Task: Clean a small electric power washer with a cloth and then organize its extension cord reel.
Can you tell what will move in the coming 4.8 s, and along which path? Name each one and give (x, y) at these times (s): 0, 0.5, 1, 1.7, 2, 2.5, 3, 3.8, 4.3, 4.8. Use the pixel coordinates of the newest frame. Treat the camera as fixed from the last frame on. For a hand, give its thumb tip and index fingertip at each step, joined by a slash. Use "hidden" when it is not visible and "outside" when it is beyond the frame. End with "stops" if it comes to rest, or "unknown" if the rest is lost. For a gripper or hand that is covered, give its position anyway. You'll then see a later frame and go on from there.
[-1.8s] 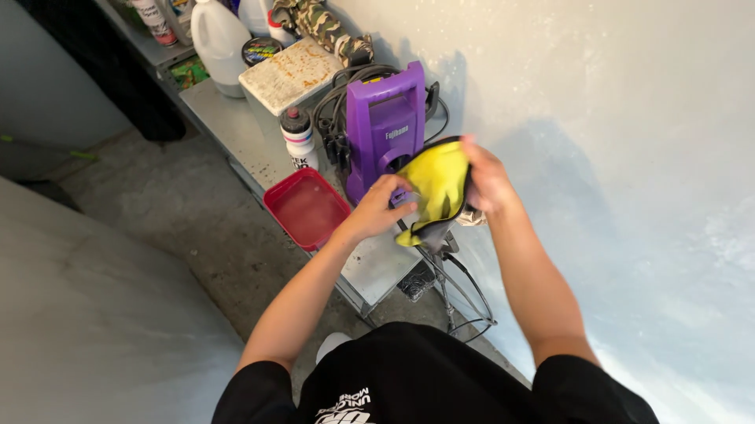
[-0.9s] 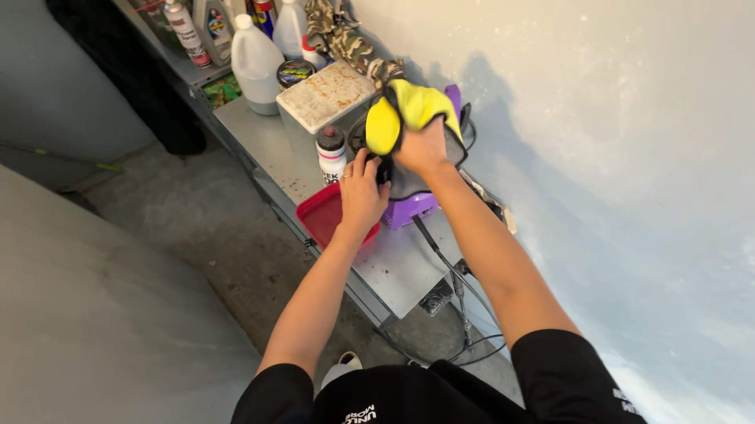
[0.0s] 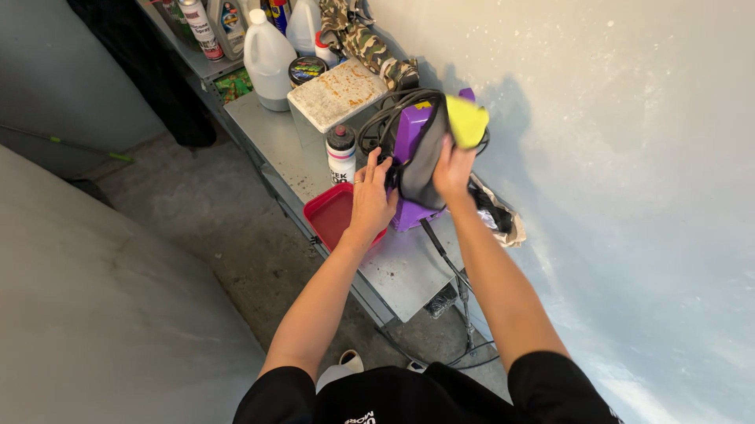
yellow and gray microfiber cloth: (439, 141) (422, 172) (435, 155) (459, 132) (453, 147) (437, 168) (424, 157) (401, 158) (419, 190) (396, 197)
left hand: (395, 192)/(390, 159) (392, 197)/(390, 160) (393, 196)/(390, 159) (395, 195)/(390, 159) (395, 194)/(390, 158) (397, 195)/(391, 160) (394, 199)/(391, 157) (398, 190)/(370, 156) (393, 191)/(372, 154) (373, 182)/(371, 159)
right hand: (446, 137)/(454, 118) (403, 172)/(414, 124) (415, 173)/(430, 141) (445, 104)/(456, 93) (454, 127)/(451, 112) (414, 194)/(440, 158) (404, 171)/(426, 131) (407, 170)/(399, 147) (417, 198)/(411, 190) (389, 192)/(387, 175)

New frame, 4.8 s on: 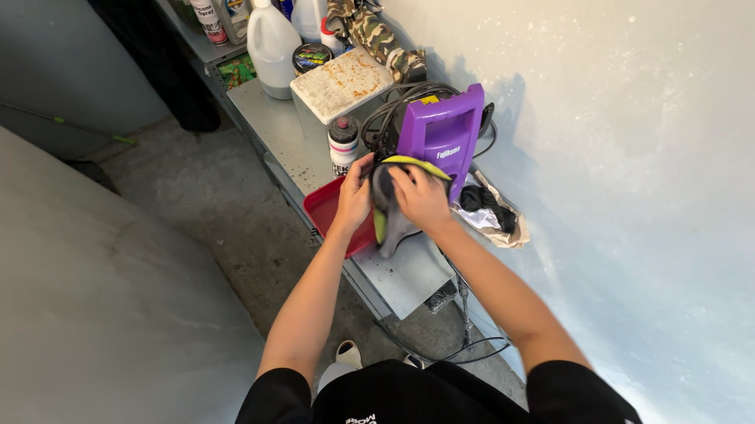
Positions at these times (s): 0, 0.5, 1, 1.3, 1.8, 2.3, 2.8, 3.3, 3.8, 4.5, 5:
yellow and gray microfiber cloth: (396, 194) (399, 189) (394, 196) (400, 188) (396, 188) (391, 191) (383, 190) (384, 183) (374, 179) (376, 181) (391, 211)
left hand: (374, 177)/(373, 154) (389, 202)/(382, 189) (382, 192)/(377, 192) (386, 187)/(382, 180) (389, 183)/(382, 168) (383, 181)/(379, 169) (374, 170)/(368, 161) (377, 166)/(371, 158) (357, 155)/(352, 146) (367, 152)/(365, 148) (373, 192)/(374, 181)
right hand: (390, 189)/(388, 171) (396, 187)/(404, 169) (394, 194)/(398, 193) (396, 185)/(399, 179) (400, 188)/(403, 179) (395, 190)/(400, 183) (376, 221)/(387, 205) (378, 215)/(393, 195) (387, 212)/(390, 208) (390, 208)/(393, 205) (412, 219)/(415, 216)

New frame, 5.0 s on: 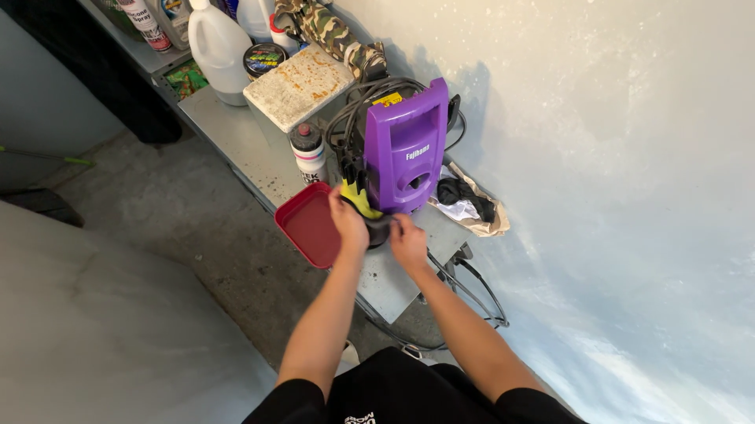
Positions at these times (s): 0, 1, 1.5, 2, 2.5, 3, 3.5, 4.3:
yellow and gray microfiber cloth: (367, 214) (384, 210) (395, 190) (432, 179) (437, 177) (442, 161) (418, 156) (418, 206)
left hand: (347, 197)/(346, 184) (366, 209)/(378, 200) (393, 206)/(376, 186) (455, 198)/(438, 165) (456, 199)/(438, 166) (456, 193)/(437, 153) (435, 195)/(399, 157) (413, 228)/(400, 207)
right hand: (390, 221)/(392, 217) (390, 241)/(375, 216) (398, 214)/(388, 186) (425, 189)/(428, 176) (430, 181)/(438, 160) (428, 181)/(428, 180) (411, 191)/(419, 198) (424, 218)/(431, 185)

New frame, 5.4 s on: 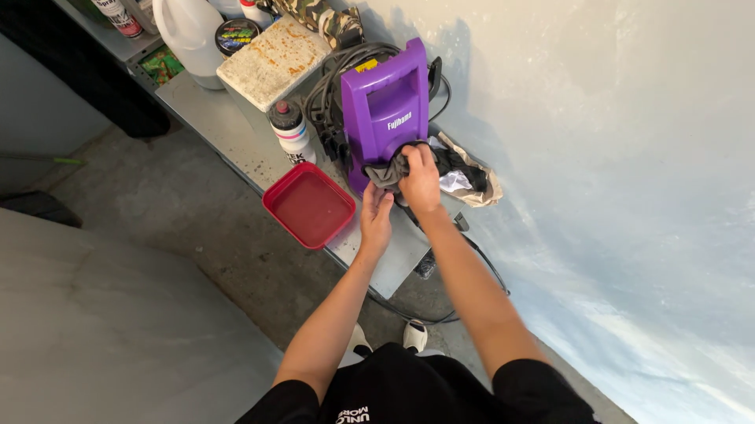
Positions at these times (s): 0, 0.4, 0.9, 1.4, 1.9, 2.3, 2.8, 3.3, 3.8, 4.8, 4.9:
yellow and gray microfiber cloth: (392, 172) (422, 174) (408, 181) (417, 144) (434, 167) (427, 176) (420, 181) (368, 211) (383, 206) (375, 223) (380, 216)
left hand: (390, 195)/(379, 174) (411, 207)/(400, 180) (378, 100)/(357, 60) (375, 90)/(362, 66) stops
right hand: (411, 172)/(409, 150) (422, 174)/(432, 156) (403, 168)/(423, 136) (404, 122)/(422, 88) (417, 164)/(407, 153) (432, 158)/(412, 150) (413, 184)/(405, 185) (390, 214)/(368, 202) (382, 221)/(370, 206) (384, 229)/(395, 204) (381, 214)/(396, 199)

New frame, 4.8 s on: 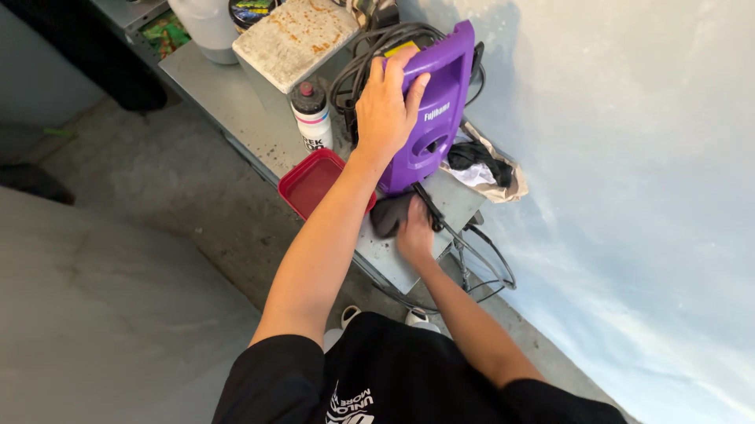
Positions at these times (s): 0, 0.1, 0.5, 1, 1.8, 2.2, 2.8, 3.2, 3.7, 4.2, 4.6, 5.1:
yellow and gray microfiber cloth: (395, 214) (399, 207) (399, 210) (450, 203) (444, 177) (426, 192) (426, 202) (414, 196) (469, 267) (449, 247) (490, 300) (498, 302)
black pressure hose: (455, 236) (455, 236) (455, 236) (455, 236) (455, 236) (455, 236) (477, 184) (490, 260) (489, 257) (554, 270) (586, 325) (616, 339)
left hand: (426, 79)/(413, 51) (426, 77)/(414, 50) (428, 76)/(416, 48) (425, 78)/(411, 49) (424, 75)/(410, 48) (418, 79)/(404, 52) (423, 80)/(409, 54) (421, 78)/(409, 50) (430, 96)/(409, 59) (439, 223)/(437, 222) (451, 238)/(444, 237) (474, 255)/(472, 264)
right hand: (404, 221)/(417, 195) (400, 205)/(415, 189) (390, 216)/(409, 190) (462, 198)/(484, 182) (443, 162)/(455, 144) (419, 186)/(423, 184) (417, 230)/(423, 201) (405, 195)/(419, 190) (468, 271)/(477, 250) (448, 247)/(454, 231) (488, 300)/(492, 278) (510, 311)/(512, 293)

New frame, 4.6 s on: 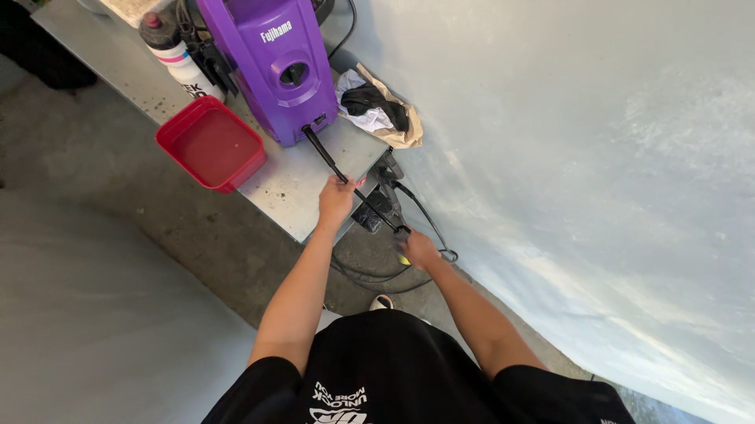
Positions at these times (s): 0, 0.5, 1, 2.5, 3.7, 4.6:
yellow and gray microfiber cloth: (402, 244) (413, 246) (481, 267) outside outside outside
black pressure hose: (369, 206) (386, 214) (373, 201) hidden hidden hidden
left hand: (352, 180)/(348, 181) (374, 195)/(377, 206) (374, 208)/(369, 210) outside outside outside
right hand: (399, 243)/(405, 223) (424, 254)/(427, 237) (482, 257)/(484, 255) outside outside outside

